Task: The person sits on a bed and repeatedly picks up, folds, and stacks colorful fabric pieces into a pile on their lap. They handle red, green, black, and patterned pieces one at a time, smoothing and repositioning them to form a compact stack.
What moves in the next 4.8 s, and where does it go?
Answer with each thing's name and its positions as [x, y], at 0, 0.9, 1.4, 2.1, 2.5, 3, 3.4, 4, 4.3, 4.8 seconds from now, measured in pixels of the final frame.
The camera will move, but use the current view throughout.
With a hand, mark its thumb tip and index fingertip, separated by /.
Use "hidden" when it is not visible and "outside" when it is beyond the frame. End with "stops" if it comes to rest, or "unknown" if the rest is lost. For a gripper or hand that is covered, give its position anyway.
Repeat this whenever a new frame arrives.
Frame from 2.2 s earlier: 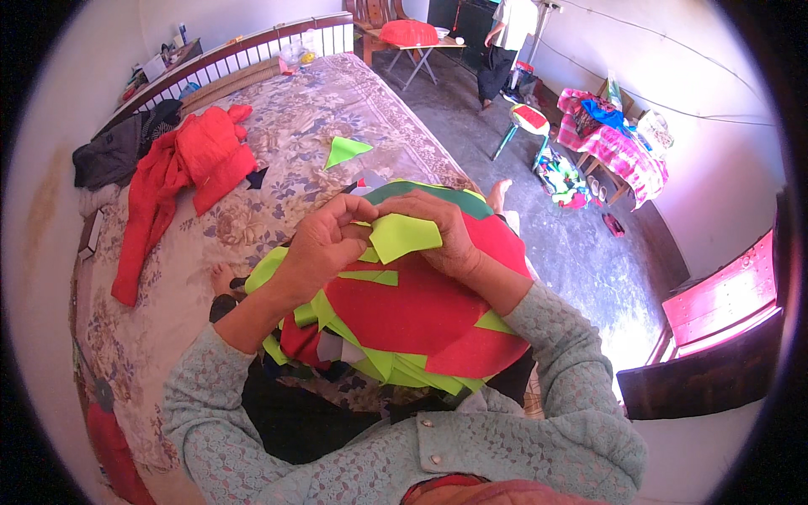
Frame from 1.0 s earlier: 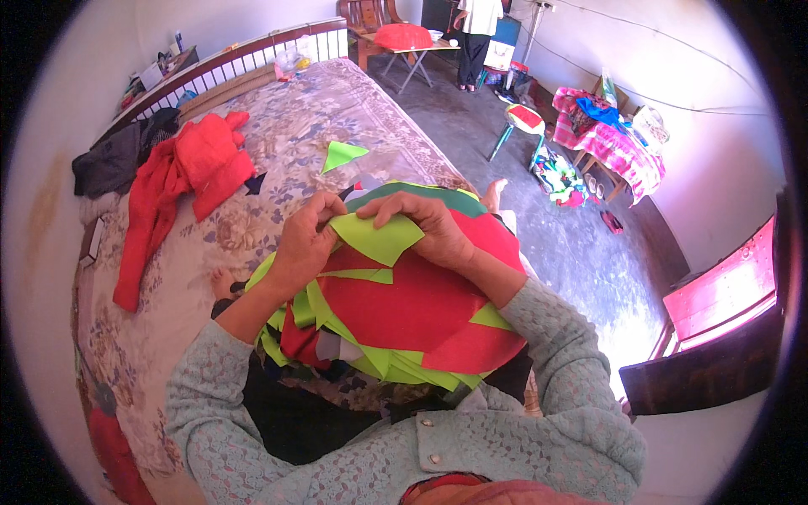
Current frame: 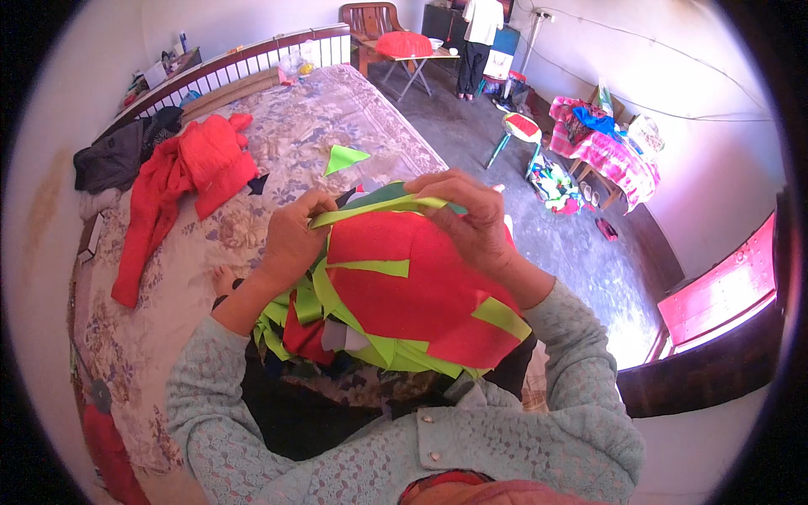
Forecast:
long lime green fabric strip: [376, 207] [415, 195] [390, 251] [418, 284] stops
large lime green fabric piece: [270, 273] [270, 273] [270, 273] [270, 273] [280, 264] [288, 262] [283, 271] [301, 208] [321, 231] [325, 249]
left hand: [334, 221]/[332, 213] [308, 203]/[307, 197] [308, 255]/[310, 246] [293, 236]/[292, 233] [292, 300]/[300, 276] [290, 290]/[291, 274] [278, 265]/[275, 258] [277, 192]/[280, 190] [316, 224]/[312, 218] [323, 228]/[326, 225]
right hand: [422, 213]/[416, 200] [498, 171]/[491, 176] [511, 256]/[508, 243] [378, 281]/[334, 197] [351, 322]/[320, 279] [349, 318]/[322, 280] [348, 318]/[322, 278] [344, 280]/[321, 237] [346, 239]/[356, 157] [348, 263]/[325, 210]

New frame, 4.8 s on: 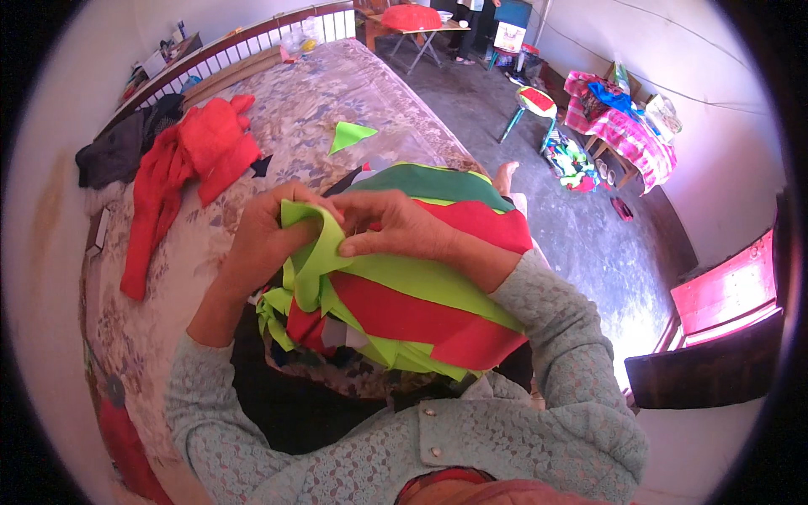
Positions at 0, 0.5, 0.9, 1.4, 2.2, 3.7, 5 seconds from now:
large lime green fabric piece: [313, 250] [311, 241] [318, 238] [317, 211] [411, 230] stops
left hand: [317, 220]/[319, 217] [323, 197]/[329, 192] [340, 215]/[333, 205] [298, 195]/[300, 188] [347, 235]/[341, 220] [389, 272]/[386, 254] [285, 227]/[273, 232]
right hand: [344, 260]/[320, 199] [350, 269]/[331, 174] [363, 200]/[358, 194] [354, 137]/[345, 148] [498, 189]/[486, 200] [492, 180]/[502, 147] [380, 267]/[359, 217]

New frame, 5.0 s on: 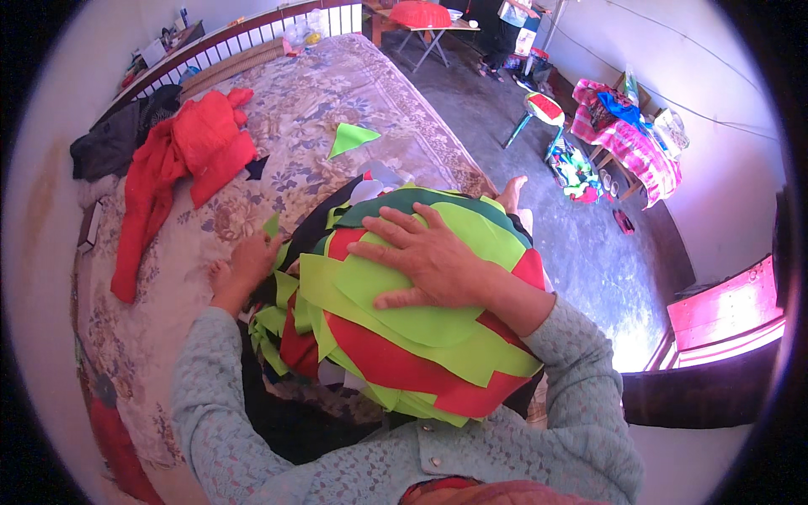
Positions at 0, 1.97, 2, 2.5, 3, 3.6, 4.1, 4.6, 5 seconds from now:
small lime green fabric piece: [274, 235] [506, 250] [508, 261] [508, 270] [509, 279] [489, 313] stops
left hand: [277, 240]/[265, 244] [319, 242]/[323, 210] [318, 242]/[322, 213] [328, 252]/[335, 240] [327, 253]/[332, 240] [252, 209]/[257, 202] [280, 278]/[281, 262] [277, 286]/[277, 280] [278, 285]/[275, 278]
right hand: [380, 305]/[358, 247] [534, 213]/[519, 209] [539, 221]/[522, 217] [564, 266]/[547, 267] [560, 314]/[559, 334] [497, 257]/[487, 171] [418, 284]/[403, 219] [405, 286]/[392, 223] [405, 281]/[392, 220]

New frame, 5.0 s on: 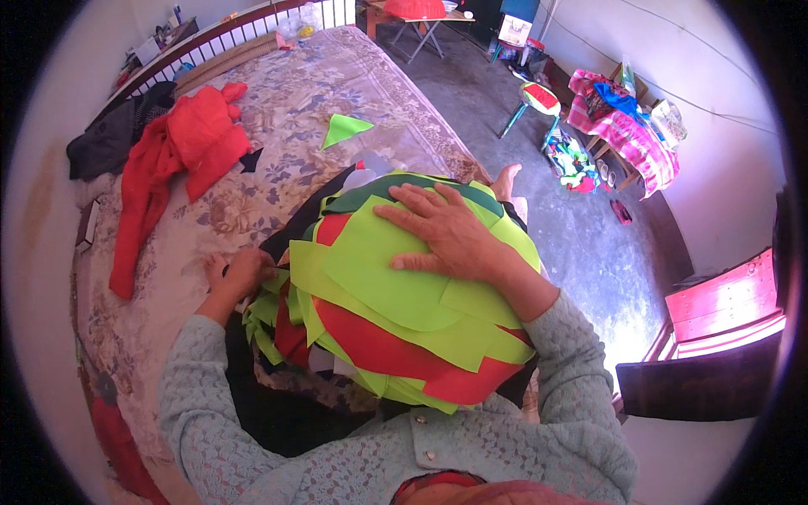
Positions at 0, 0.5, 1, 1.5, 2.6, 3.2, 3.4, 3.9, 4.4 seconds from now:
tapered lime green fabric piece: hidden [257, 232] [254, 211] [288, 228] [456, 205] [464, 210] stops
wide black fabric piece: [290, 230] [279, 223] [243, 247] [270, 279] [254, 246] [263, 247] [261, 245] [253, 221] [246, 272]
left hand: [272, 276]/[269, 269] [232, 204]/[234, 206] [219, 177]/[231, 180] [256, 193]/[269, 196] [233, 198]/[227, 189] [249, 206]/[242, 194] [250, 205]/[245, 196] [231, 189]/[229, 181] [227, 210]/[235, 178]
right hand: [394, 268]/[381, 206] [403, 260]/[389, 204] [401, 259]/[388, 197] [327, 283]/[311, 184] [473, 173]/[458, 169] [485, 165]/[492, 134] [451, 172]/[455, 126] [422, 223]/[419, 178] [432, 223]/[423, 153]

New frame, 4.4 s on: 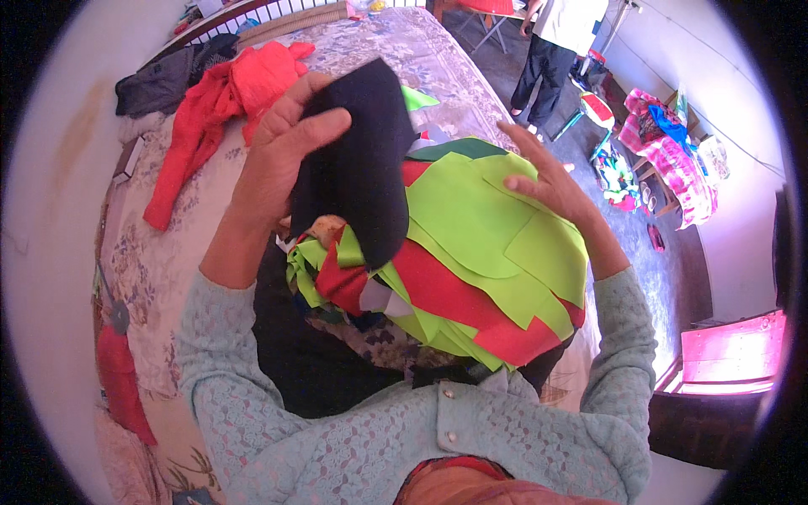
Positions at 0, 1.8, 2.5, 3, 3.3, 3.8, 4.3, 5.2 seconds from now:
wide black fabric piece: [360, 164] [453, 189] [435, 198] stops
peach floral fabric piece: [324, 229] [324, 229] [324, 229] [324, 229] [339, 212] [328, 197] [299, 166] [419, 99]
left hand: [337, 116]/[347, 93] [386, 171]/[382, 153] [323, 197]/[319, 186] [326, 229]/[323, 215] [329, 228]/[324, 221] [312, 182]/[318, 178] [295, 136]/[320, 104] [356, 159]/[366, 112]
right hand: [505, 182]/[500, 123] [537, 152]/[545, 150] [482, 162]/[476, 120] [456, 194]/[447, 153] [454, 192]/[446, 153] [452, 190]/[443, 154] [455, 188]/[447, 133] [538, 58]/[547, 48]

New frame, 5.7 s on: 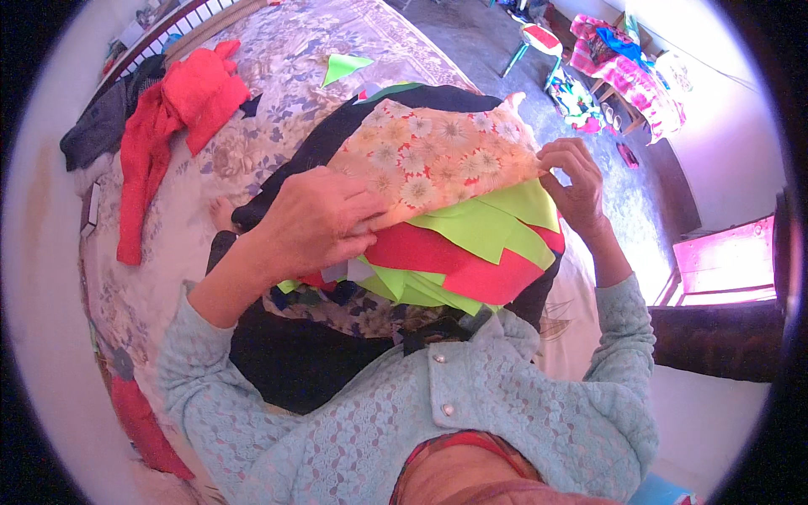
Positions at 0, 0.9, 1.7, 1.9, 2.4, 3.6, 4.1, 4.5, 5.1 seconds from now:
peach floral fabric piece: [432, 158] [419, 216] stops
long black fabric piece: [293, 170] [293, 170] [293, 170] [288, 174] [286, 187] [214, 167] [214, 203] [168, 215] [215, 277]
left hand: [364, 237]/[380, 207] [351, 339]/[380, 305] [269, 186]/[260, 177] [267, 220]/[255, 200] [257, 224]/[248, 210] [216, 133]/[231, 112] [236, 149]/[264, 119] [172, 192]/[238, 112] [98, 231]/[190, 135]
right hand: [541, 170]/[546, 161] [579, 167]/[563, 157] [418, 198]/[390, 133] [416, 203]/[383, 141] [411, 197]/[378, 140] [413, 182]/[384, 130] [367, 172]/[338, 75] [285, 172]/[251, 116] [396, 194]/[365, 167]

